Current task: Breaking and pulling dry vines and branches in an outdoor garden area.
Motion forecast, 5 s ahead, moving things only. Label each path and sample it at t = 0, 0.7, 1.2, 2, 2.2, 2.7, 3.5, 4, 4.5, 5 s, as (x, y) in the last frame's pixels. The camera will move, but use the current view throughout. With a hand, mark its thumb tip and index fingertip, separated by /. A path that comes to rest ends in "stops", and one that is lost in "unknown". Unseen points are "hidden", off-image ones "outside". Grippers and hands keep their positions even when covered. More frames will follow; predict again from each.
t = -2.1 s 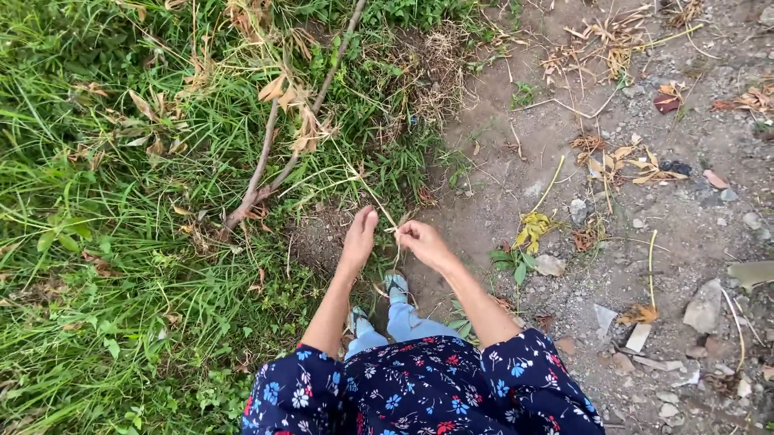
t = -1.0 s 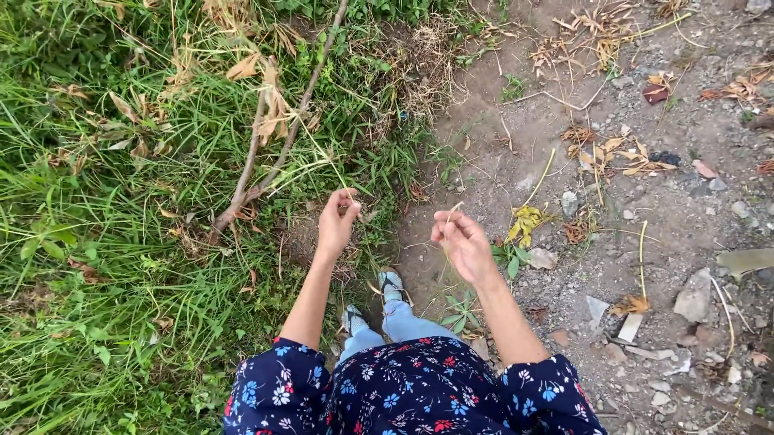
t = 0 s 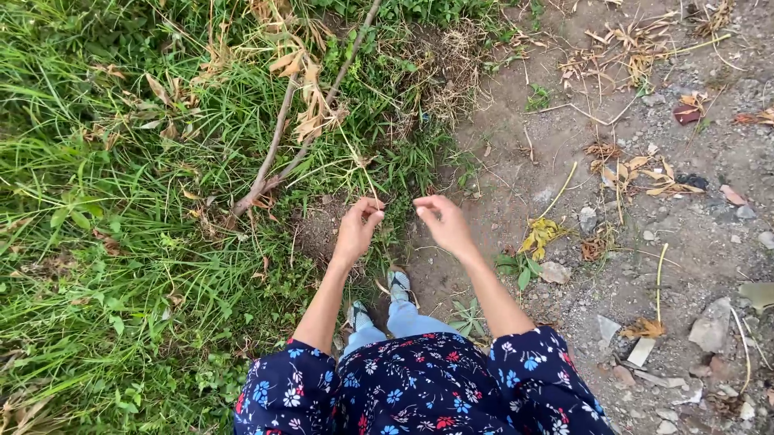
long dry vine with withered leaves: (314, 87) (318, 90) (310, 90) (298, 91) (298, 93) (292, 94) (308, 96) (295, 96) (299, 96) (305, 94)
left hand: (382, 214)/(381, 206) (367, 184)/(373, 170) (373, 177)/(374, 178) (371, 178)/(369, 177) (369, 179)/(368, 180) (360, 172)/(358, 169) (381, 195)/(383, 193) (369, 193)/(365, 175) (363, 179)/(362, 176) (366, 178)/(364, 174)
right hand: (419, 210)/(416, 200) (389, 202)/(390, 202) (388, 183)/(393, 187) (397, 177)/(395, 172) (394, 180)/(393, 172) (399, 168)/(398, 165) (400, 161)/(399, 156) (393, 185)/(391, 184) (395, 183)/(391, 177) (380, 176)/(377, 172)

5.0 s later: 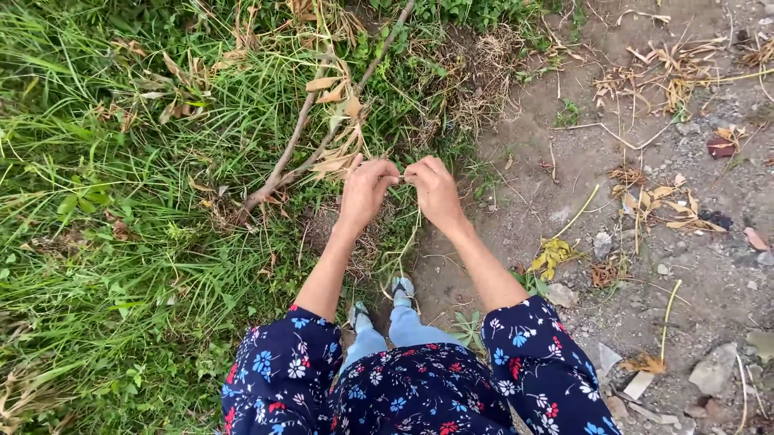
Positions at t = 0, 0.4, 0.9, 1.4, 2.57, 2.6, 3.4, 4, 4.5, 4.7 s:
long dry vine with withered leaves: (343, 87) (351, 88) (345, 87) (319, 95) (327, 74) (329, 74) (324, 71) (320, 84) (321, 67) (332, 49)
thin bare vine stem: hidden hidden hidden (451, 185) (537, 253) (535, 252) (497, 180) stops
withered brown leaf on a stalk: hidden hidden hidden hidden hidden hidden hidden (330, 175) (336, 146) (346, 128)
left hand: (396, 178)/(394, 174) (395, 178)/(395, 173) (398, 170)/(399, 167) (352, 198)/(355, 196) (379, 204)/(380, 201) (380, 204)/(382, 201) (384, 208)/(384, 204) (381, 215)/(384, 211) (339, 200)/(328, 191) (354, 201)/(341, 173)
right hand: (410, 177)/(408, 173) (401, 179)/(401, 176) (411, 171)/(411, 169) (536, 133)/(534, 136) (634, 215)/(644, 215) (632, 215)/(640, 215) (466, 225)/(473, 207) (377, 192)/(371, 196) (394, 168)/(388, 172) (411, 149)/(404, 153)

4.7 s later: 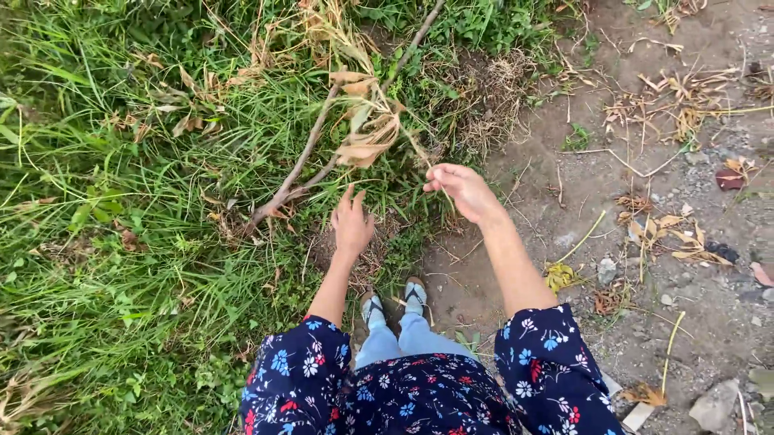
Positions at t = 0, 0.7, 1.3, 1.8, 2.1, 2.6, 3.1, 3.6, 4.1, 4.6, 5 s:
long dry vine with withered leaves: (365, 73) (370, 62) (345, 87) (361, 86) (352, 82) (355, 88) (368, 83) (374, 79) (350, 107) (365, 107) (367, 100)
withered brown leaf on a stalk: (365, 145) (384, 142) (408, 188) (271, 150) (551, 275) hidden hidden hidden hidden hidden hidden
pale green lobed leaf on a stalk: hidden hidden hidden hidden hidden hidden (381, 72) (391, 74) (392, 173) (321, 258) (357, 168)
left hand: (371, 218)/(361, 190) (391, 185)/(397, 169) (382, 234)/(389, 230) (361, 191)/(361, 186) (412, 192)/(411, 166) (375, 200)/(370, 184) (381, 200)/(370, 172) (389, 189)/(384, 157) (377, 230)/(374, 213) (326, 281)/(327, 277) (395, 225)/(396, 209)
right hand: (435, 172)/(428, 176) (459, 169)/(451, 169) (417, 215)/(412, 219) (451, 206)/(447, 208) (435, 213)/(430, 214) (437, 215)/(431, 217) (450, 220)/(445, 225) (465, 231)/(461, 238) (458, 225)/(453, 227) (457, 223)/(450, 225) (439, 242)/(436, 243)

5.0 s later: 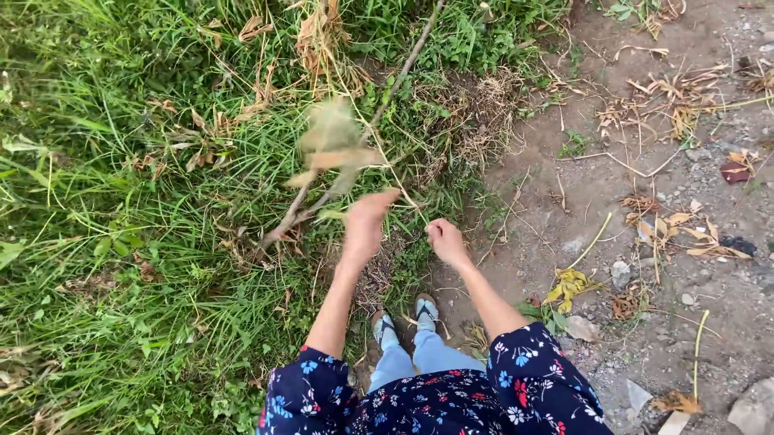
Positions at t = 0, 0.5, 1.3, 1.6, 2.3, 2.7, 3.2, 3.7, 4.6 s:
long dry vine with withered leaves: (348, 97) (359, 106) (360, 117) (353, 117) (340, 116) (339, 110) (329, 127) (340, 117) (354, 121)
pale green lobed leaf on a stalk: (333, 145) (231, 262) stops
left hand: (381, 207)/(382, 193) (364, 256)/(354, 261) (393, 215)/(389, 203) (368, 206)/(380, 186) (388, 193)/(384, 192) (387, 201)/(384, 201) (367, 205)/(367, 202) (383, 201)/(380, 198) (375, 205)/(379, 201)
right hand: (429, 226)/(428, 227) (435, 224)/(431, 225) (420, 232)/(423, 232) (421, 233)/(421, 232) (416, 209)/(410, 193) (438, 195)/(432, 197) (459, 217)/(470, 197) (424, 215)/(423, 215) (410, 212)/(409, 204)

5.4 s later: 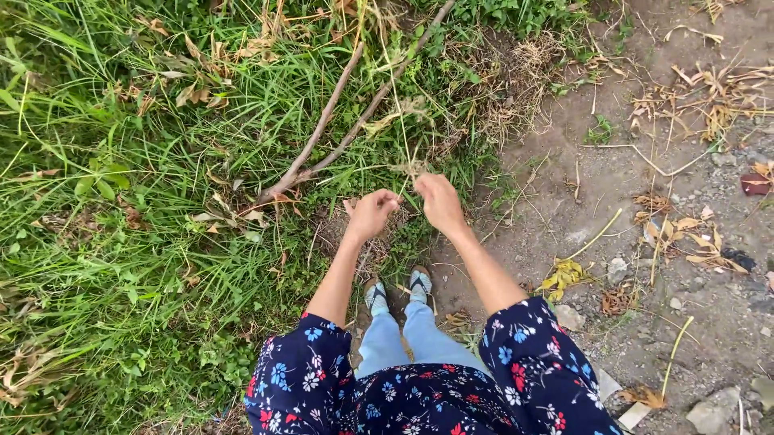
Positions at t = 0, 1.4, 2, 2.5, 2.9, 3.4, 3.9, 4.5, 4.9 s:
long dry vine with withered leaves: (394, 85) (372, 98) (380, 109) (378, 112) (376, 115) (385, 117) (399, 125) (389, 118) (349, 77)
short pale stem piece: hidden (464, 311) (482, 266) hidden hidden hidden hidden hidden hidden
thin green vine offshoot: hidden hidden hidden hidden hidden hidden hidden (470, 216) (503, 229)
left hand: (393, 201)/(398, 201) (381, 209)/(381, 207) (382, 217)/(382, 219) (381, 222)/(381, 225) (388, 223)/(387, 222) (396, 226)/(394, 225) (430, 261)/(428, 259) (428, 200)/(429, 201) (367, 138)/(372, 140)
right hand: (422, 186)/(418, 191) (469, 313)/(466, 311) (482, 271)/(479, 258) (526, 253)/(531, 233) (422, 227)/(419, 214) (407, 198)/(410, 200) (464, 242)/(467, 241) (455, 246)/(455, 249) (487, 261)/(487, 259)

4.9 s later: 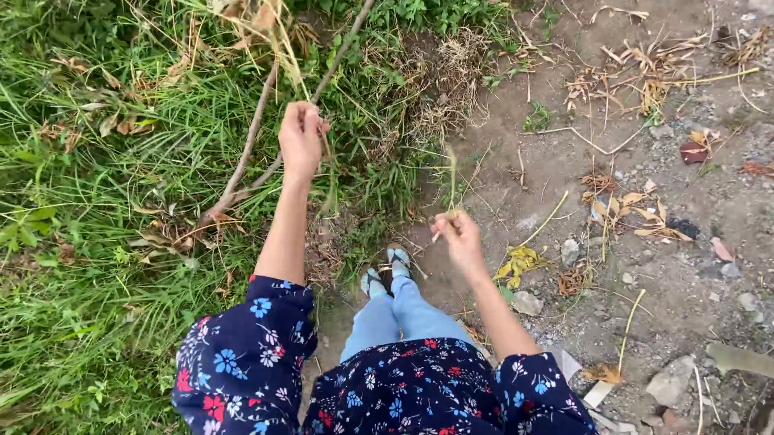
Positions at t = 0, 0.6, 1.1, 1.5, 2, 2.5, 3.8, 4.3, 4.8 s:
long dry vine with withered leaves: (284, 48) (347, 59) (341, 60) (316, 75) (306, 78) (316, 90) (410, 101) (414, 124) (409, 108)
left hand: (310, 108)/(316, 111) (377, 183)/(391, 177) (395, 182)/(411, 179) (393, 189)/(400, 184) (382, 188)/(383, 183) (374, 231)/(386, 224) (414, 219)/(429, 212) (423, 231)/(434, 223) (392, 224)/(399, 221)
right hand: (440, 220)/(439, 218) (416, 178)/(412, 160) (424, 169)/(415, 163) (409, 182)/(398, 171) (391, 183)/(388, 173) (394, 160)/(391, 165) (519, 226)/(517, 222) (513, 242)/(507, 246) (481, 217)/(475, 212)

